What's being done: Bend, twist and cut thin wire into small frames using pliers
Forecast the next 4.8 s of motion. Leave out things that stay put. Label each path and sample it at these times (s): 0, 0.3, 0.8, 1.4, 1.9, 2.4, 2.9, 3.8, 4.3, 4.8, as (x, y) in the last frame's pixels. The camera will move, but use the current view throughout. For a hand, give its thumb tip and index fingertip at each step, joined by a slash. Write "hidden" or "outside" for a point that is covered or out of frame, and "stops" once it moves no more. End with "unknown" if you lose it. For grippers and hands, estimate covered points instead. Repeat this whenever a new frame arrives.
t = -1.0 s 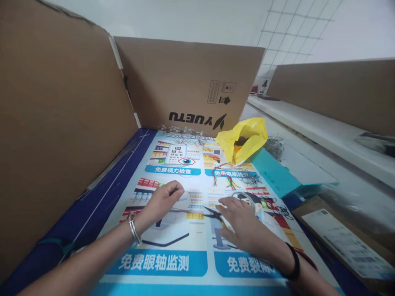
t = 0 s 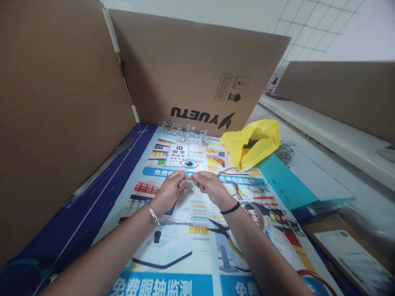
right hand: (194, 174)/(192, 180) (195, 175)/(195, 180) (197, 170)/(196, 172) (195, 169)/(193, 171) (198, 171)/(194, 174) (195, 174)/(195, 175) (197, 172)/(197, 172) (198, 176)/(199, 178) (199, 175)/(199, 176) (200, 176)/(197, 179)

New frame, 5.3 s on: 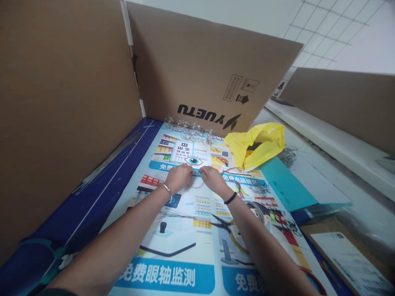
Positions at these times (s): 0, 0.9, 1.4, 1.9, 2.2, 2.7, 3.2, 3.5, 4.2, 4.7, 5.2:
thin wire loop: hidden hidden hidden (203, 168) (207, 182) (199, 208) (202, 207) (203, 206) (196, 209) (195, 215) (198, 215)
left hand: (189, 172)/(190, 175) (192, 172)/(193, 173) (192, 170)/(193, 173) (201, 166)/(200, 172) (206, 175)/(204, 181) (192, 201)/(193, 209) (196, 209)/(204, 209) (196, 207)/(202, 215) (189, 198)/(189, 210) (187, 199)/(184, 206) (190, 201)/(187, 208)
right hand: (203, 174)/(199, 174) (203, 172)/(204, 175) (204, 169)/(204, 176) (206, 168)/(204, 171) (213, 180)/(211, 185) (205, 204)/(205, 207) (209, 200)/(208, 202) (210, 201)/(209, 206) (204, 208)/(203, 214) (201, 216)/(201, 214) (203, 215)/(204, 215)

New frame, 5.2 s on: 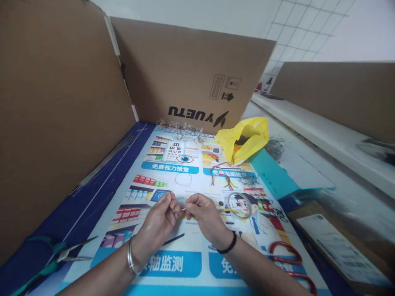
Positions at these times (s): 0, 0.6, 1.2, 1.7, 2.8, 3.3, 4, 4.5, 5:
thin wire loop: (181, 206) (183, 202) (184, 199) (184, 200) (184, 198) stops
left hand: (174, 193)/(172, 200) (175, 193)/(173, 200) (178, 193)/(176, 207) (179, 194)/(179, 207) (179, 196)/(178, 207) (179, 195)/(180, 207) (180, 194)/(177, 206) (177, 194)/(182, 202) (177, 195)/(181, 204)
right hand: (186, 205)/(188, 205) (192, 197)/(189, 200) (191, 195)/(187, 198) (190, 199)/(187, 209) (190, 197)/(190, 207) (191, 197)/(190, 206) (190, 197)/(187, 204) (194, 192)/(190, 196) (192, 195)/(188, 200)

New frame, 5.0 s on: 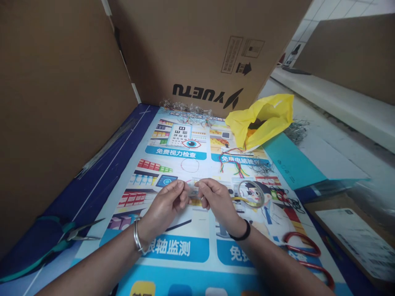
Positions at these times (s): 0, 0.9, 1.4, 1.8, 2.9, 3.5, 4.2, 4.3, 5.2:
thin wire loop: (192, 183) (192, 184) (193, 184) (192, 185) (198, 171) (190, 167) stops
bunch of straight thin wires: hidden hidden hidden hidden (183, 198) (183, 198) (179, 196) (179, 195) (178, 183)
left hand: (183, 182)/(188, 193) (184, 182)/(186, 195) (185, 183)/(187, 196) (185, 183)/(188, 194) (167, 174)/(169, 175) (163, 183)/(168, 184) (169, 193)/(171, 192) (169, 193)/(170, 195) (171, 188)/(170, 192)
right hand: (200, 183)/(196, 187) (200, 183)/(195, 189) (202, 180)/(198, 187) (201, 183)/(196, 190) (211, 169)/(208, 170) (197, 166)/(194, 165) (190, 200)/(189, 197) (190, 199)/(190, 198) (186, 191)/(185, 179)

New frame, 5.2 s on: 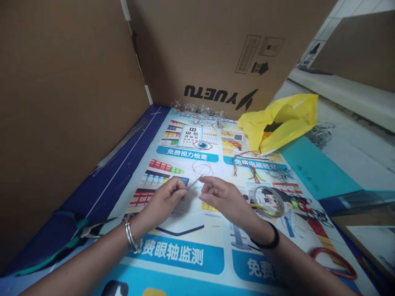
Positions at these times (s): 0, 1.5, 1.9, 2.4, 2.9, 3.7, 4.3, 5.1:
bunch of straight thin wires: (192, 185) (196, 198) (198, 195) (199, 195) (197, 197) (198, 194) stops
left hand: (184, 190)/(183, 194) (193, 205)/(193, 214) (193, 205)/(193, 211) (194, 204)/(193, 210) (195, 204)/(194, 212) (195, 202)/(194, 208) (195, 200)/(192, 204) (195, 201)/(193, 205)
right hand: (201, 194)/(199, 181) (202, 191)/(200, 193) (208, 184)/(204, 191) (209, 184)/(205, 183) (201, 191)/(204, 192) (202, 190)/(204, 193) (210, 184)/(209, 182) (206, 187)/(205, 185)

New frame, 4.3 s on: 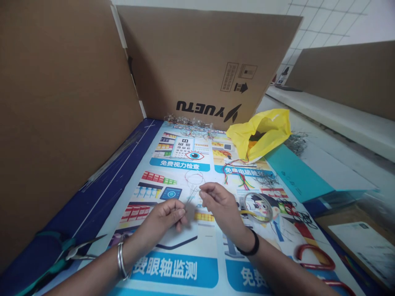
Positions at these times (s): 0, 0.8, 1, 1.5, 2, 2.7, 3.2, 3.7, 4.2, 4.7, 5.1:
right hand: (200, 193)/(200, 191) (197, 196)/(196, 195) (197, 196)/(196, 197) (198, 198)/(198, 199) (204, 207)/(198, 210) (247, 179)/(246, 185) (302, 193)/(294, 198) (343, 242)/(335, 246) (344, 247)/(342, 254) (344, 252)/(342, 259) (255, 236)/(254, 241)

